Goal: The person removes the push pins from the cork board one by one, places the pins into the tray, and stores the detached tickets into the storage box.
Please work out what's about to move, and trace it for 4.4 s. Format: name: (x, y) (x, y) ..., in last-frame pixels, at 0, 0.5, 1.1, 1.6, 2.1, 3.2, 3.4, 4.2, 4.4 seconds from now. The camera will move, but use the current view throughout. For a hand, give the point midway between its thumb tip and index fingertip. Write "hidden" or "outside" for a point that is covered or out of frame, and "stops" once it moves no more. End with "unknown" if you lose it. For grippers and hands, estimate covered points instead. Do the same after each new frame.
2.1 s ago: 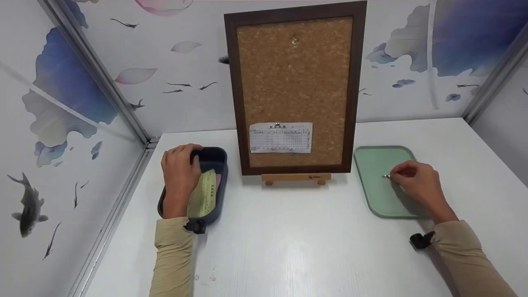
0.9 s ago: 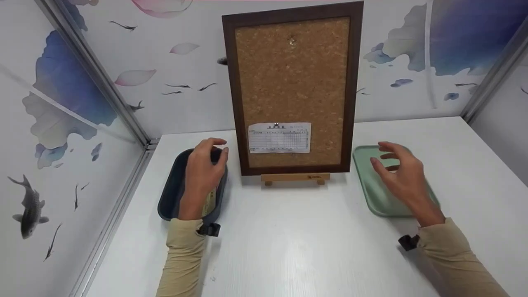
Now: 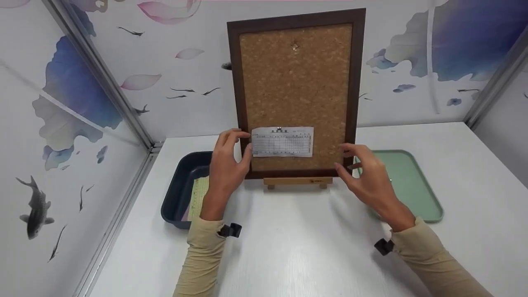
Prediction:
left hand: (254, 141) (262, 134) (260, 139) stops
right hand: (341, 158) (317, 153) (292, 141) (287, 134) (284, 132) (281, 128) (282, 128) (284, 129) (286, 129)

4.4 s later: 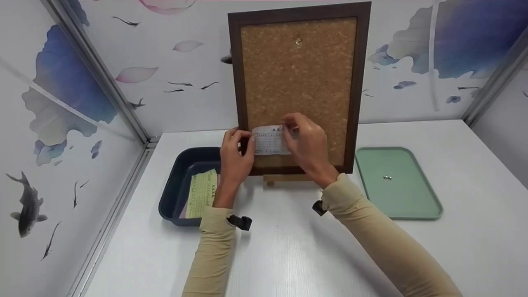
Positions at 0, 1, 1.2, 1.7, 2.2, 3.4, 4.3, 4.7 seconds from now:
white paper ticket: (276, 139) (277, 137) (277, 138) (278, 140) (277, 140) (249, 142) (236, 148) (219, 160)
small metal push pin: (285, 124) (300, 124) (306, 125) (327, 134) (343, 141) (388, 149) (392, 156) (391, 158)
left hand: (258, 138) (253, 137) (253, 137) (253, 138) (252, 137) (226, 140) (213, 142) (204, 141)
right hand: (287, 125) (304, 128) (310, 129) (331, 138) (346, 144) (393, 151) (396, 155) (396, 157)

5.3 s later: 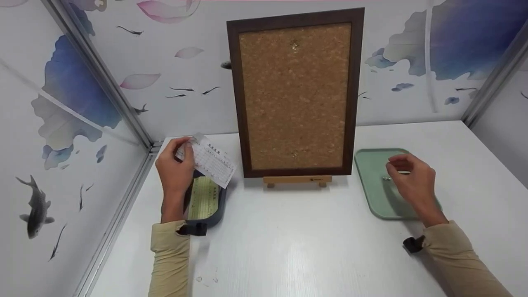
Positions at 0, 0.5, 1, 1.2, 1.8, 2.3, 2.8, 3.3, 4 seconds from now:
white paper ticket: (210, 161) (203, 163) (199, 170) (199, 174) (208, 177) (196, 178) (200, 189) (203, 193) (207, 195)
small metal push pin: (388, 163) (388, 167) (389, 168) (389, 170) (389, 172) (389, 173) (389, 174) (388, 176) (393, 177)
left hand: (195, 143) (189, 143) (186, 146) (190, 150) (203, 162) (188, 154) (198, 164) (207, 167) (210, 169)
right hand: (391, 163) (392, 166) (392, 167) (392, 168) (393, 170) (392, 171) (392, 172) (393, 173) (397, 176)

